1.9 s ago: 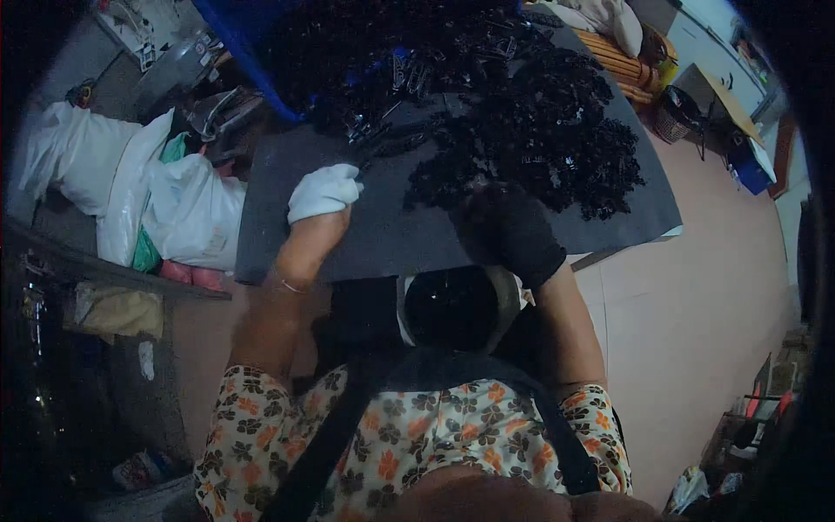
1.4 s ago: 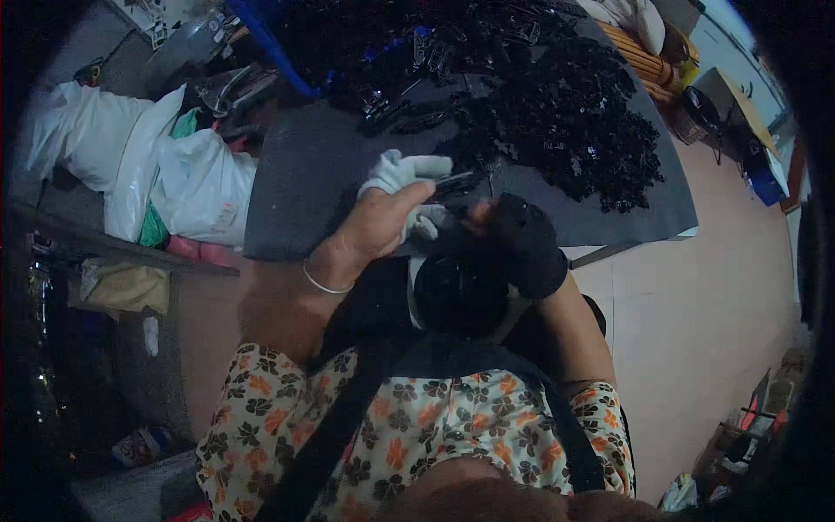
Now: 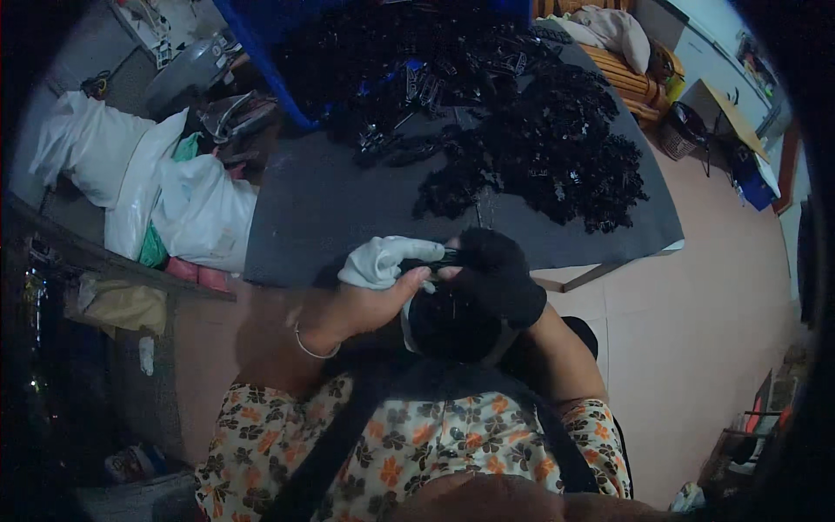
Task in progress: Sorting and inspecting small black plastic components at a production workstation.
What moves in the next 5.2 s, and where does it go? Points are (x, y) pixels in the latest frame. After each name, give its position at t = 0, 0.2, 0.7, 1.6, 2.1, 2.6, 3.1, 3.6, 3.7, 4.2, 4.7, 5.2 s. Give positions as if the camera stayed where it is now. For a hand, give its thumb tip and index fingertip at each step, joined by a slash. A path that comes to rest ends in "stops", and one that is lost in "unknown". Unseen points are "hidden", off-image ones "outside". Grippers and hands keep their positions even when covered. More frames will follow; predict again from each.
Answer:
black plastic hair clip: (414, 154) (414, 154) (415, 153) (438, 232) (455, 214) (436, 250) hidden hidden hidden hidden hidden hidden
black plastic hair clip: hidden hidden hidden (417, 141) (417, 141) (417, 141) (425, 136) (430, 178) (438, 198) (443, 221) stops
left hand: (424, 267)/(433, 246) (427, 279)/(437, 251) (415, 172)/(418, 145) (436, 245)/(449, 215) (445, 253)/(462, 224) (424, 255)/(429, 237) (427, 153)/(435, 118) (419, 183)/(424, 170) (420, 194)/(425, 182) (434, 228)/(443, 202) (445, 237)/(448, 214) (423, 230)/(428, 210)
right hand: (444, 266)/(452, 247) (452, 279)/(454, 255) (453, 214)/(456, 185) (464, 248)/(460, 240) (462, 230)/(461, 229) (452, 244)/(460, 225) (482, 207)/(484, 200) (486, 208)/(481, 206) (483, 209)/(479, 203) (471, 222)/(466, 212) (463, 230)/(463, 217) (458, 241)/(463, 224)

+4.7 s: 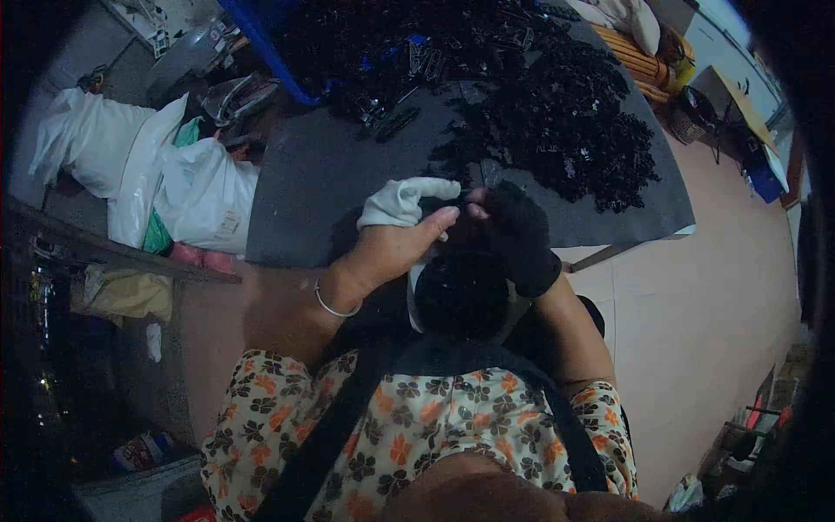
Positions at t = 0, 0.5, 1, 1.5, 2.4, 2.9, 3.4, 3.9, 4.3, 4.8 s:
black plastic hair clip: (449, 202) (454, 199) (445, 186) (458, 199) hidden hidden hidden hidden hidden hidden
black plastic hair clip: (397, 123) (397, 123) (397, 123) (397, 123) (395, 124) (402, 121) (433, 164) (448, 198) (447, 210) (433, 203)
left hand: (453, 214)/(457, 190) (431, 206)/(436, 186) (438, 212)/(440, 189) (451, 240)/(453, 222) (396, 140)/(394, 140) (402, 132)/(404, 130) (416, 176)/(417, 157) (438, 207)/(443, 183) (446, 222)/(452, 197) (437, 209)/(440, 184)
right hand: (472, 207)/(472, 194) (468, 218)/(472, 200) (478, 202)/(480, 199) (458, 233)/(456, 237) (452, 220)/(453, 197) (479, 218)/(479, 190) (499, 203)/(502, 187) (472, 207)/(471, 199) (472, 220)/(473, 205) (476, 210)/(479, 199)

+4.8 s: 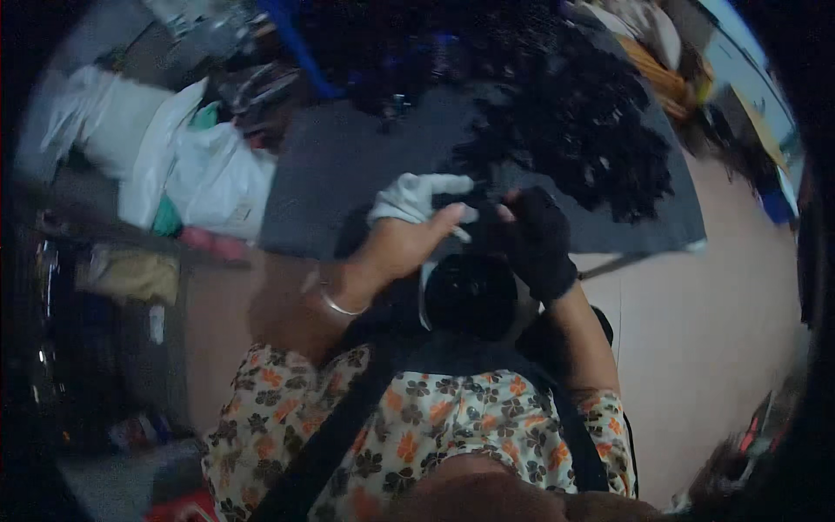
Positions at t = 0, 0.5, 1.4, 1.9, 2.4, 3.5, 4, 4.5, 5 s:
black plastic hair clip: (466, 204) (483, 202) (468, 227) hidden hidden hidden hidden hidden hidden
black plastic hair clip: hidden hidden hidden (441, 132) (467, 185) (454, 214) (476, 242) hidden hidden
black plastic hair clip: hidden hidden hidden hidden hidden hidden hidden (446, 97) (472, 131)
left hand: (467, 211)/(471, 186) (469, 248)/(482, 230) (445, 236)/(442, 200) (426, 140)/(424, 129) (449, 193)/(453, 169) (458, 221)/(459, 203) (450, 221)/(453, 184) (445, 101)/(449, 94) (458, 157)/(467, 126)
right hand: (504, 216)/(508, 205) (486, 237)/(479, 225) (521, 238)/(521, 212) (481, 211)/(479, 191) (509, 204)/(502, 197) (474, 225)/(478, 211) (487, 262)/(487, 237) (516, 214)/(516, 191) (548, 202)/(549, 176)

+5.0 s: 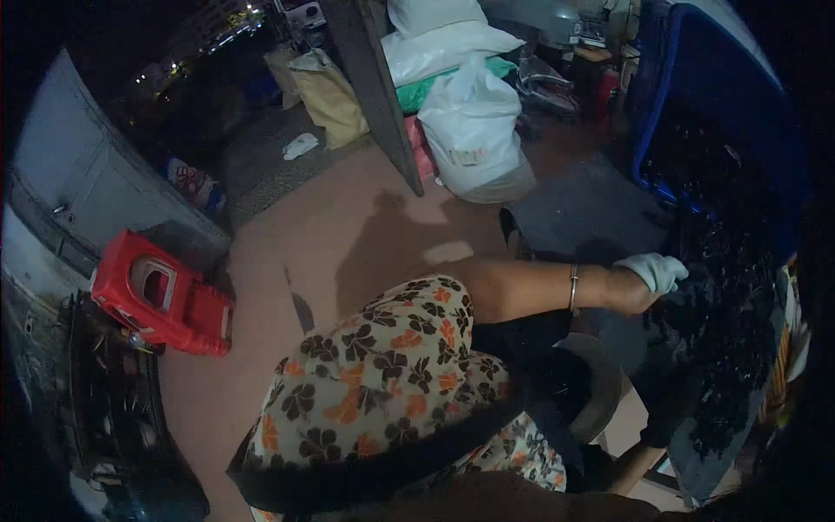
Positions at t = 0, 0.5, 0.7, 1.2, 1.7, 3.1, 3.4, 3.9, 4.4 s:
black plastic hair clip: (681, 283) (636, 317) (634, 326) (636, 327) (638, 355) hidden hidden hidden hidden
black plastic hair clip: hidden hidden hidden hidden hidden (634, 288) (639, 323) (636, 326) (620, 344)
left hand: (661, 291)/(680, 276) (624, 319)/(643, 312) (627, 332)/(646, 324) (625, 333)/(636, 321) (625, 358)/(639, 349) (628, 288)/(643, 277) (634, 330)/(648, 317) (637, 337)/(647, 321) (615, 346)/(623, 339)
right hand: (665, 373)/(681, 357) (635, 345)/(641, 340) (637, 353)/(643, 346) (628, 352)/(628, 342) (639, 367)/(644, 356) (652, 349)/(660, 335) (648, 348)/(654, 338) (648, 342)/(644, 337) (612, 357)/(627, 347)

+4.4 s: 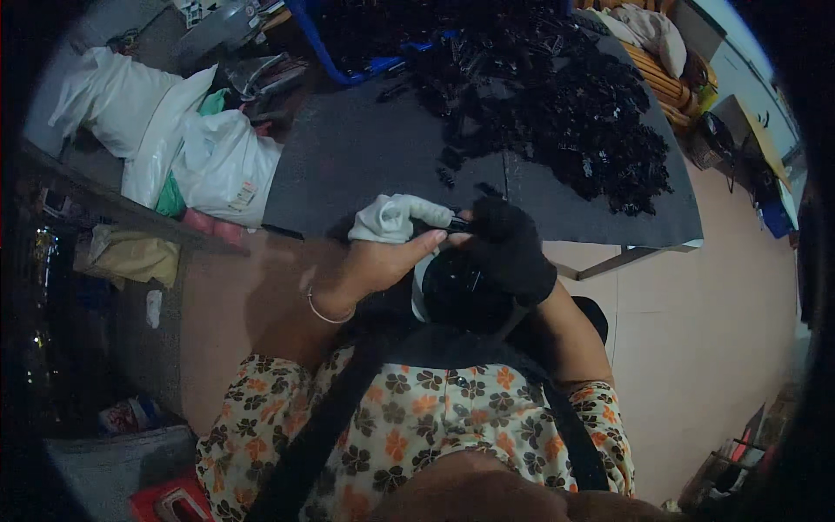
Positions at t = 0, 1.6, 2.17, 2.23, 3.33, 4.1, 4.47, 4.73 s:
black plastic hair clip: hidden (465, 196) (457, 216) (455, 217) hidden hidden hidden hidden
black plastic hair clip: hidden (427, 101) (427, 101) (427, 101) (433, 129) (453, 180) (465, 172) (470, 172)
left hand: (443, 233)/(446, 220) (466, 190)/(474, 184) (452, 217)/(464, 203) (451, 215)/(461, 202) (423, 132)/(431, 118) (456, 193)/(462, 166) (442, 187)/(455, 169) (454, 199)/(461, 172)
right hand: (456, 241)/(463, 218) (491, 221)/(485, 210) (475, 234)/(472, 220) (471, 228)/(469, 211) (484, 189)/(478, 177) (476, 191)/(474, 187) (489, 186)/(495, 174) (479, 190)/(484, 184)

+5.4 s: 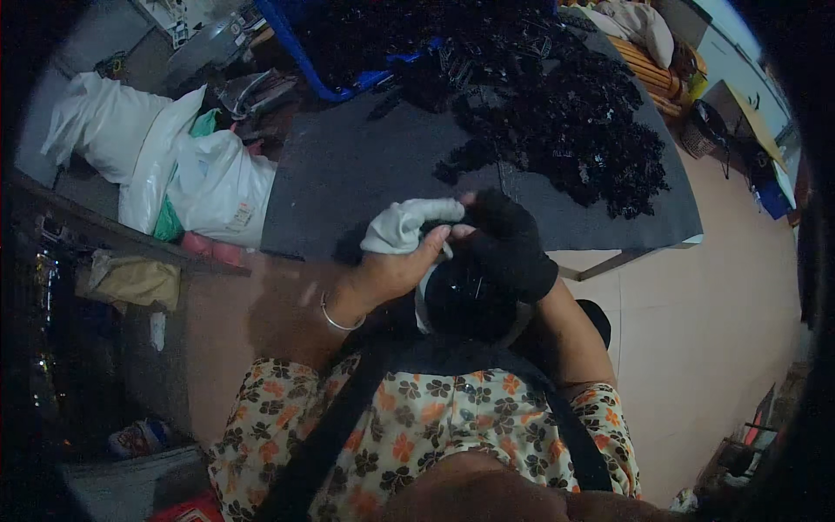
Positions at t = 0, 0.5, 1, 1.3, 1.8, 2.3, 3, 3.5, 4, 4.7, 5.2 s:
black plastic hair clip: (447, 227) (477, 209) hidden hidden hidden hidden hidden hidden hidden hidden hidden
black plastic hair clip: hidden hidden hidden (434, 121) (470, 179) (470, 175) (479, 185) (466, 225) hidden hidden hidden
black plastic hair clip: (378, 108) (378, 108) (378, 108) (378, 108) (378, 108) (378, 108) hidden hidden (410, 125) (475, 196) (469, 210)
left hand: (443, 224)/(453, 205) (479, 189)/(494, 162) (465, 129)/(484, 115) (437, 124)/(446, 104) (463, 197)/(475, 164) (456, 183)/(470, 163) (461, 221)/(481, 192) (449, 226)/(453, 178) (403, 128)/(409, 110) (455, 184)/(469, 180) (460, 192)/(479, 195)
right hand: (457, 230)/(464, 206) (483, 231)/(490, 215) (501, 166)/(511, 151) (500, 172)/(500, 158) (495, 201)/(497, 194) (507, 194)/(509, 187) (474, 212)/(477, 206) (478, 242)/(478, 229) (512, 194)/(515, 182) (488, 225)/(489, 214) (488, 227)/(486, 221)

